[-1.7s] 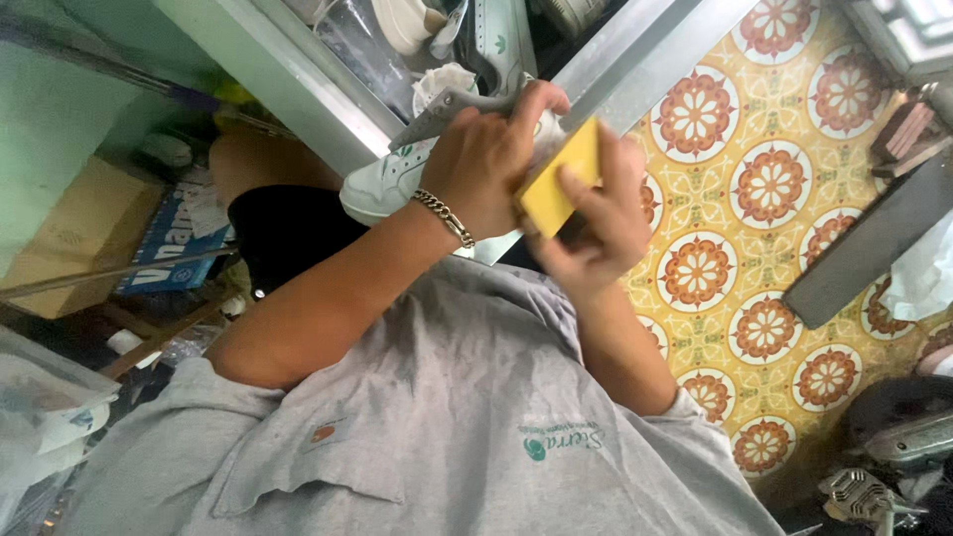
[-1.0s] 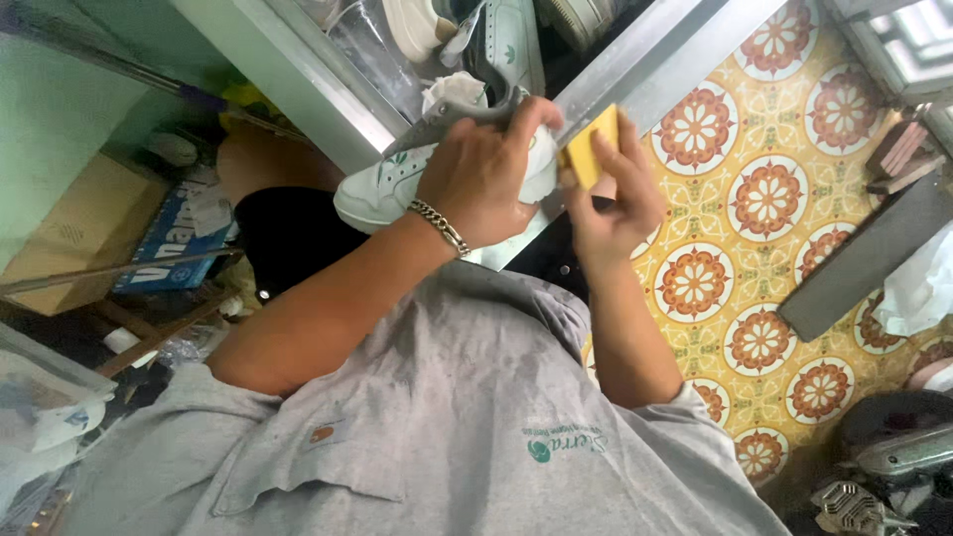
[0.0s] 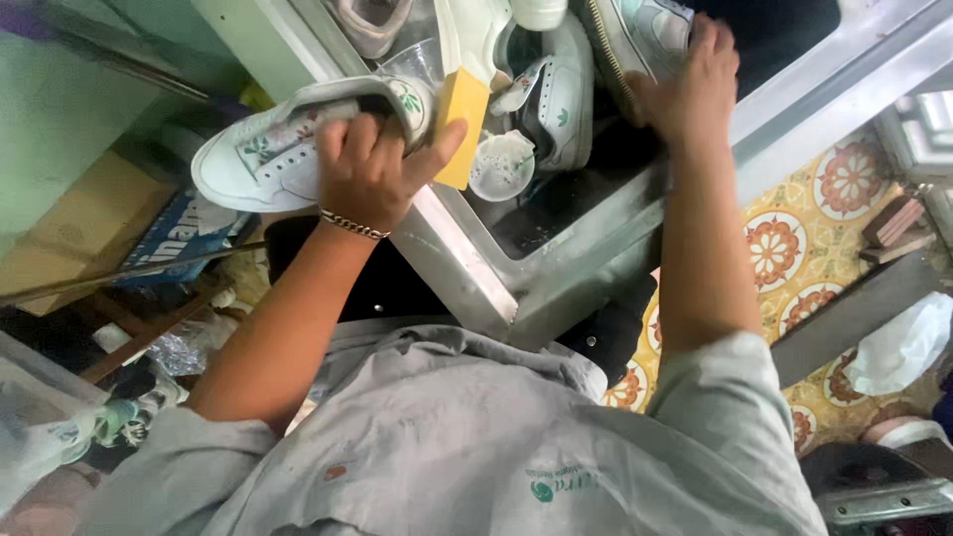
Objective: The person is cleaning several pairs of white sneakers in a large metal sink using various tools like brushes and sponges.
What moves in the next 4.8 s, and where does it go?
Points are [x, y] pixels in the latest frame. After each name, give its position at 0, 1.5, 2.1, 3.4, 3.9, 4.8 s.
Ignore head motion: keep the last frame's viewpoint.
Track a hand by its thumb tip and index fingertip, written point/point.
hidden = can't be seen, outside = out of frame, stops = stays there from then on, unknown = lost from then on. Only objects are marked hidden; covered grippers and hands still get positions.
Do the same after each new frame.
yellow block scrub brush: [459, 128] [462, 116] [464, 106] [463, 118] stops
white sneaker with pale green and blue panels: [643, 42] [561, 58] stops
clear plastic bottle of yellow liquid: hidden [656, 24] [651, 183] [619, 177] stops
left hand: [438, 123]/[460, 121] [412, 108]/[461, 103] [396, 100]/[455, 100] [389, 95]/[441, 100] [403, 95]/[448, 99] [386, 94]/[447, 93]
right hand: [630, 70]/[693, 22] [671, 52]/[701, 33] [674, 216]/[718, 161] [650, 210]/[697, 180] [652, 214]/[696, 181] [646, 215]/[688, 185]

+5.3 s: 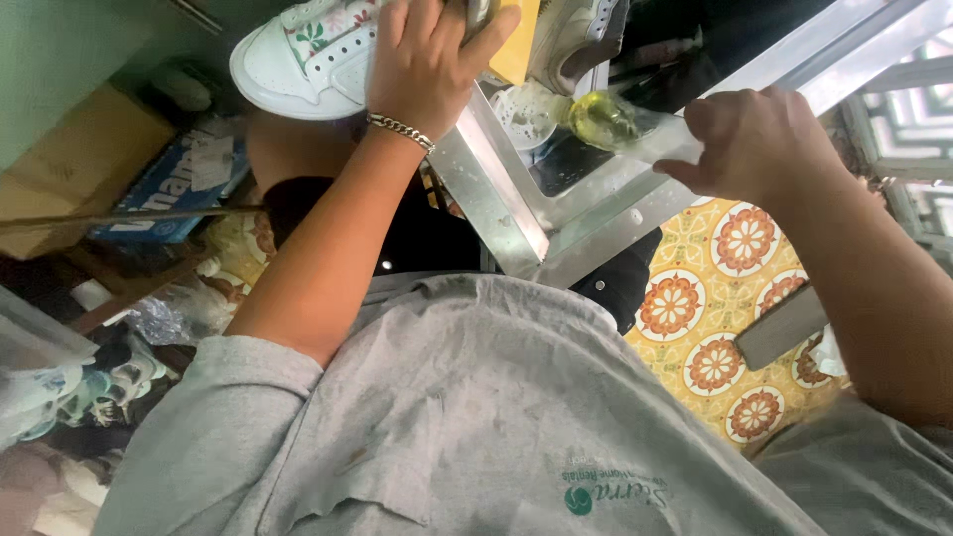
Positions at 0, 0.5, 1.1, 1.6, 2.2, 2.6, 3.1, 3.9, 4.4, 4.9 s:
white sneaker with green logo and floral tongue: [347, 52] [352, 42] [346, 45] [346, 36] [356, 31] [365, 27] [345, 49] [538, 87] [509, 62] [415, 153]
yellow block scrub brush: [514, 37] [508, 23] [506, 29] [659, 45] [608, 90] stops
clear plastic bottle of yellow liquid: [637, 130] [764, 7] hidden hidden hidden hidden hidden hidden hidden hidden
small pink bottle with white pump: [658, 54] [658, 54] [658, 54] [658, 54] [658, 54] [706, 21] outside [619, 142] [755, 34] outside
left hand: [435, 13]/[507, 3] [437, 25]/[507, 8] [468, 34]/[505, 12] [431, 23]/outside [460, 20]/[502, 10] [461, 31]/[504, 1] [442, 38]/[468, 17] [578, 143]/[526, 2] [552, 121]/outside [517, 168]/[497, 65]
right hand: [666, 167]/[719, 144] [781, 3]/[780, 5] [468, 63]/outside [646, 71]/[667, 23] [663, 62]/[671, 50] [655, 32]/[661, 21] outside [586, 145]/[644, 111] [694, 27]/outside [617, 72]/[622, 66]

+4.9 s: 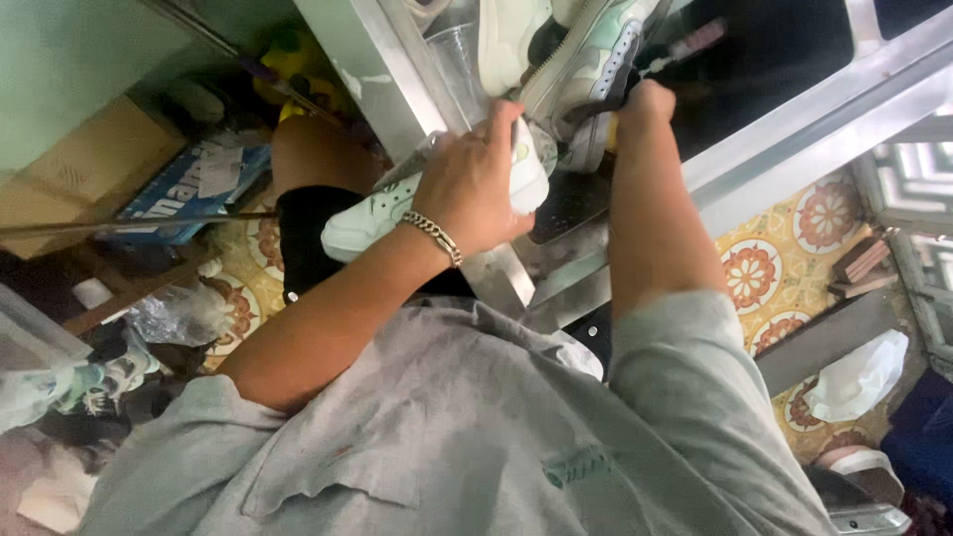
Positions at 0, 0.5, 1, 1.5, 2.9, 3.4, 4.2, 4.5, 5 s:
white sneaker with green logo and floral tongue: [432, 194] [440, 189] [436, 196] [470, 238] [474, 227] [465, 227] [476, 224] [472, 223] [484, 227]
yellow block scrub brush: [610, 134] [624, 135] [649, 136] [619, 229] [574, 223] [548, 244] [564, 235] [542, 249] [591, 222]
left hand: [529, 214]/[518, 118] [532, 213]/[530, 121] [526, 227]/[532, 132] [565, 284]/[586, 190] [559, 277]/[563, 170] [555, 256]/[557, 166] [561, 261]/[560, 164] [549, 184]/[560, 161] [547, 179]/[559, 161]
right hand: [636, 115]/[641, 109] [623, 125]/[632, 118] [664, 121]/[668, 95] [636, 198]/[627, 229] [597, 183]/[596, 216] [589, 188]/[591, 222] [603, 189]/[598, 222] [595, 192]/[594, 226] [603, 192]/[597, 225]

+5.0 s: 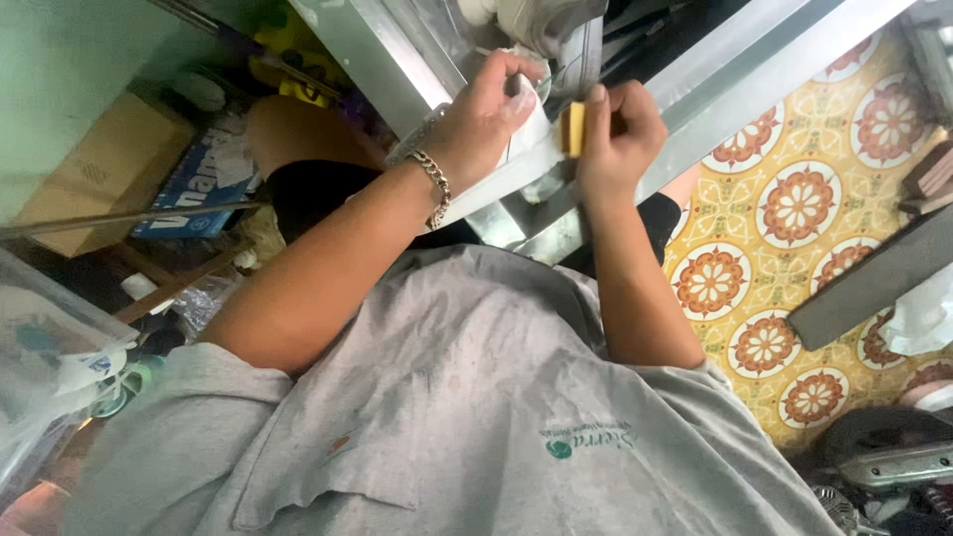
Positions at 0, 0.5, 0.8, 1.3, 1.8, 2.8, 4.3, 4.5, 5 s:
white sneaker with green logo and floral tongue: [469, 164] [468, 162] [460, 170] [441, 193] [442, 204] [450, 205] [479, 133] [482, 135] [494, 116]
yellow block scrub brush: [572, 130] [556, 148] [547, 167] [523, 229] [536, 205] [558, 173] [565, 195] [566, 202] [530, 254]
left hand: [527, 99]/[538, 77] [527, 93]/[539, 83] [524, 115]/[535, 101] [515, 152]/[526, 140] [512, 170]/[506, 171] [506, 205]/[490, 219] [508, 251]/[491, 227] [522, 234]/[496, 216] [537, 232]/[516, 196]
right hand: [585, 99]/[586, 139] [582, 105]/[585, 146] [576, 117]/[580, 158] [572, 150]/[559, 176] [566, 151]/[562, 181] [576, 138]/[568, 170] [592, 149]/[573, 176] [599, 152]/[578, 177] [581, 175]/[572, 201]

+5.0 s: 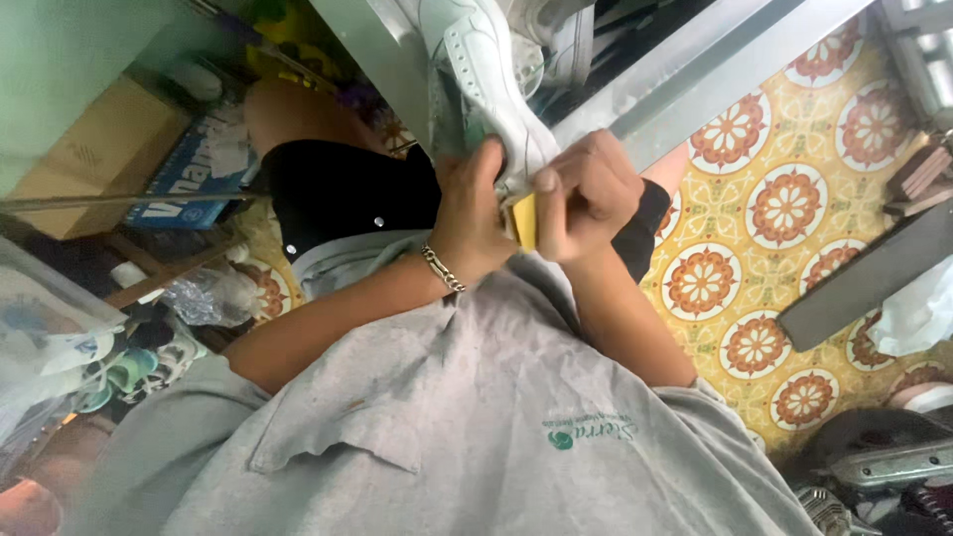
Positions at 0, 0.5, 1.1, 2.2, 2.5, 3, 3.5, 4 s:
white sneaker with green logo and floral tongue: [488, 92] [499, 97] [484, 107] [481, 117] [479, 119] [489, 124] [484, 119] [507, 154]
yellow block scrub brush: [523, 220] [553, 207] [512, 230] [505, 227] [503, 240] [515, 184] [496, 184] [543, 138]
left hand: [530, 209]/[510, 171] [551, 209]/[521, 170] [528, 231]/[503, 192] [514, 219]/[483, 201] [516, 223]/[473, 202] [508, 225]/[478, 203] [499, 243]/[462, 207] [502, 244]/[465, 179]
right hand: [572, 138]/[563, 169] [579, 151]/[568, 173] [546, 148]/[548, 179] [518, 169]/[521, 193] [521, 176]/[525, 196] [516, 158]/[516, 180] [501, 152]/[508, 174] [566, 85]/[580, 127]

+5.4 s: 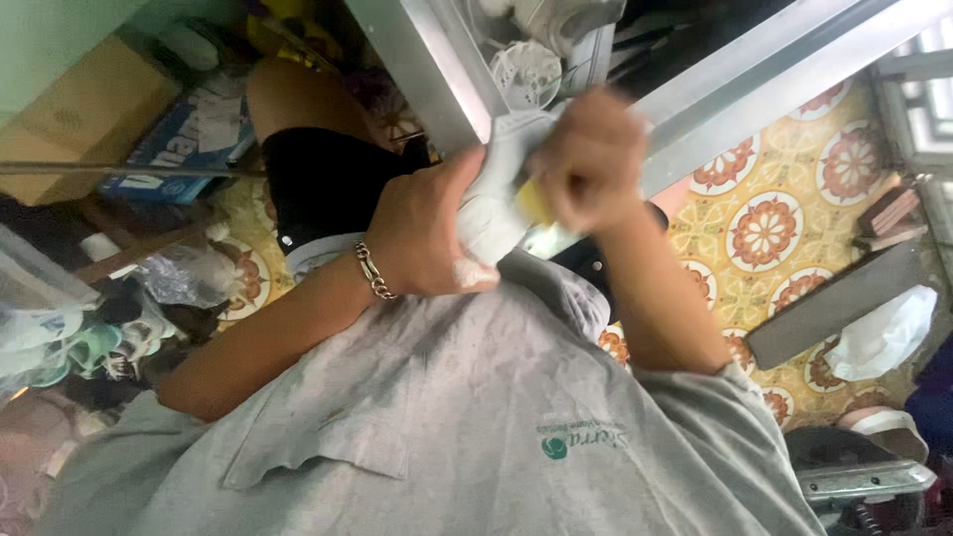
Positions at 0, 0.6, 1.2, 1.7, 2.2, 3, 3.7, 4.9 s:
white sneaker with green logo and floral tongue: [514, 176] [502, 176] [515, 170] [499, 173] [509, 167] [496, 171] [506, 147] [544, 159]
yellow block scrub brush: [535, 201] [524, 198] [594, 134] [542, 181] [596, 109] [562, 161] [661, 121] [686, 186]
left hand: [481, 265]/[473, 183] [478, 261]/[462, 187] [469, 263]/[455, 191] [459, 260]/[452, 185] [456, 258]/[441, 187] [441, 253]/[443, 187] [578, 208]/[583, 150] [608, 205]/[624, 189]
right hand: [586, 122]/[584, 149] [561, 141]/[565, 162] [599, 107]/[608, 132] [559, 104]/[578, 128] [590, 68]/[603, 101] [580, 93]/[595, 123] [698, 92]/[673, 112] [708, 156]/[680, 175]

